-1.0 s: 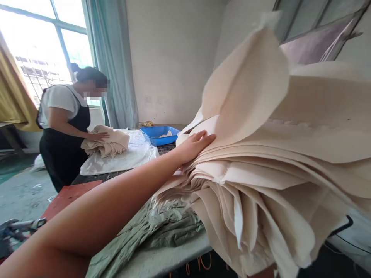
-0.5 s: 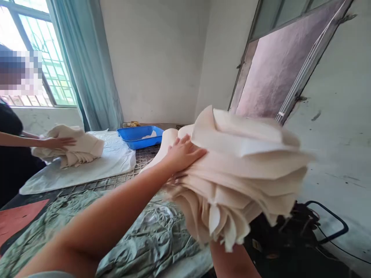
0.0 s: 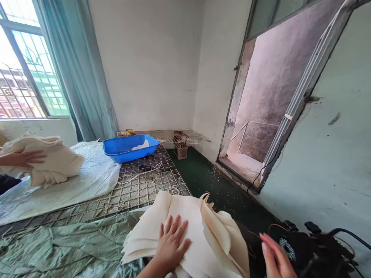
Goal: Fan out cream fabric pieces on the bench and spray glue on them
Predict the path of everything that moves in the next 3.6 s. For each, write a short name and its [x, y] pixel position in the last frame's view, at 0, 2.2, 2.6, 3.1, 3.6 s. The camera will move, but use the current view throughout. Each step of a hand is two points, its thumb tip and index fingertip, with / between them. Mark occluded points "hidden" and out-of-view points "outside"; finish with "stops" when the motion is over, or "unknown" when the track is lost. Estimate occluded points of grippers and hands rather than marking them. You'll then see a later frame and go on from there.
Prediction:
stack of cream fabric pieces: [191, 236] [169, 261] stops
right hand: [259, 244]/[254, 236] outside outside outside outside

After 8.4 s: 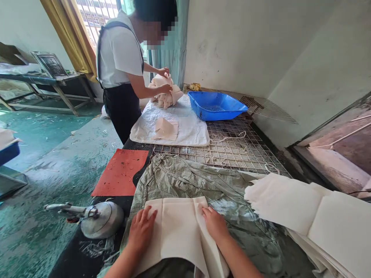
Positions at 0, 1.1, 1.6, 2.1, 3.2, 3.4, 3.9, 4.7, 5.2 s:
cream fabric piece: [179, 232] [192, 238] [192, 238] [192, 238] hidden hidden hidden hidden hidden
cream fabric piece: hidden outside outside hidden [181, 251] [180, 250] [179, 252] [181, 245] [179, 233]
right hand: [206, 214]/[202, 212] [339, 201]/[323, 190] [339, 257]/[310, 251] outside [223, 235]/[213, 226] [219, 238]/[218, 235] [204, 215]/[210, 216] [205, 232]/[199, 223] [205, 269]/[199, 221]

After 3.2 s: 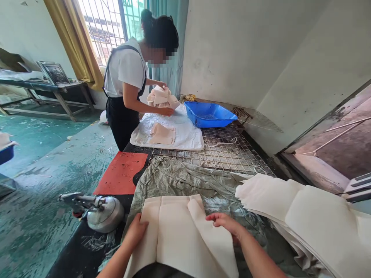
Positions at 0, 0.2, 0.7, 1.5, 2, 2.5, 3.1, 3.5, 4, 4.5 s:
cream fabric piece: [179, 236] [177, 236] [177, 236] [178, 232] [176, 222] [189, 231] [189, 231] [189, 231] hidden hidden
cream fabric piece: hidden hidden hidden hidden hidden [345, 221] outside outside hidden [176, 242]
left hand: [144, 221]/[145, 218] [145, 221]/[145, 215] [145, 221]/[147, 206] [157, 225]/[161, 219] [166, 244]/[163, 212] [169, 225]/[167, 212] [198, 256]/[207, 240] [267, 269]/[275, 237] outside/[154, 261] [147, 227]/[152, 211]
right hand: [216, 224]/[207, 218] [213, 228]/[211, 226] [199, 210]/[205, 210] [200, 225]/[195, 218] [200, 258]/[195, 215] [325, 201]/[317, 192] [329, 202]/[316, 201] outside/[318, 276] [290, 246]/[270, 228] [205, 215]/[201, 205]

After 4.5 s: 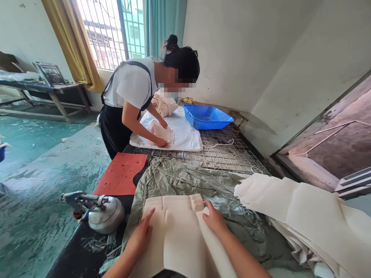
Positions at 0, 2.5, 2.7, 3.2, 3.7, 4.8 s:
cream fabric piece: [180, 239] [192, 219] [192, 219] [192, 219] hidden hidden
cream fabric piece: hidden [332, 219] [367, 249] [230, 215] [188, 245] [180, 237]
right hand: [206, 214]/[202, 204] [306, 200]/[292, 192] [309, 222]/[285, 206] [350, 248]/[350, 251] [226, 221]/[218, 207] [202, 227]/[202, 229]

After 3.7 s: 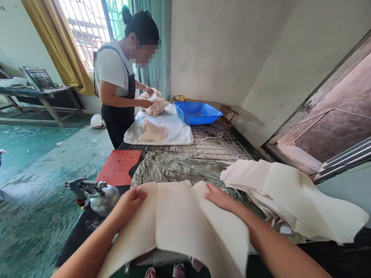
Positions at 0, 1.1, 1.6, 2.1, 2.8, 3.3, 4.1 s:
cream fabric piece: [177, 220] [173, 218] [168, 204] [168, 204] [168, 204] hidden hidden
cream fabric piece: hidden hidden [281, 179] [292, 182] [192, 224] [172, 232] [173, 224]
left hand: [145, 194]/[144, 196] [151, 209]/[157, 209] unknown
right hand: [205, 195]/[199, 186] [189, 206]/[189, 208] [275, 162]/[271, 154] [274, 180]/[256, 170] [284, 217]/[282, 212] [204, 196]/[197, 194] [196, 206]/[193, 207]

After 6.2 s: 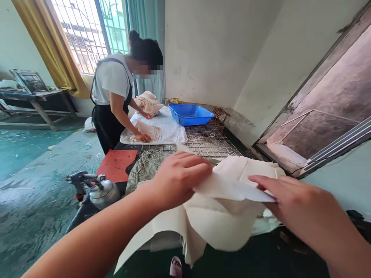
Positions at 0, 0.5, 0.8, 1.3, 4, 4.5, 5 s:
cream fabric piece: [223, 201] [178, 222] [166, 215] [169, 215] [164, 215] stops
metal glue spray gun: [101, 192] [101, 192] [101, 192] [101, 192] [91, 221] [126, 236] [211, 271]
left hand: [203, 174]/[211, 178] [141, 191]/[140, 187] [141, 211]/[142, 204] [140, 211]/[140, 201] [65, 251]/[73, 233] unknown
right hand: [256, 192]/[247, 183] [210, 189]/[208, 173] [189, 199]/[185, 187] [190, 201]/[187, 200] [61, 234]/[91, 208] unknown

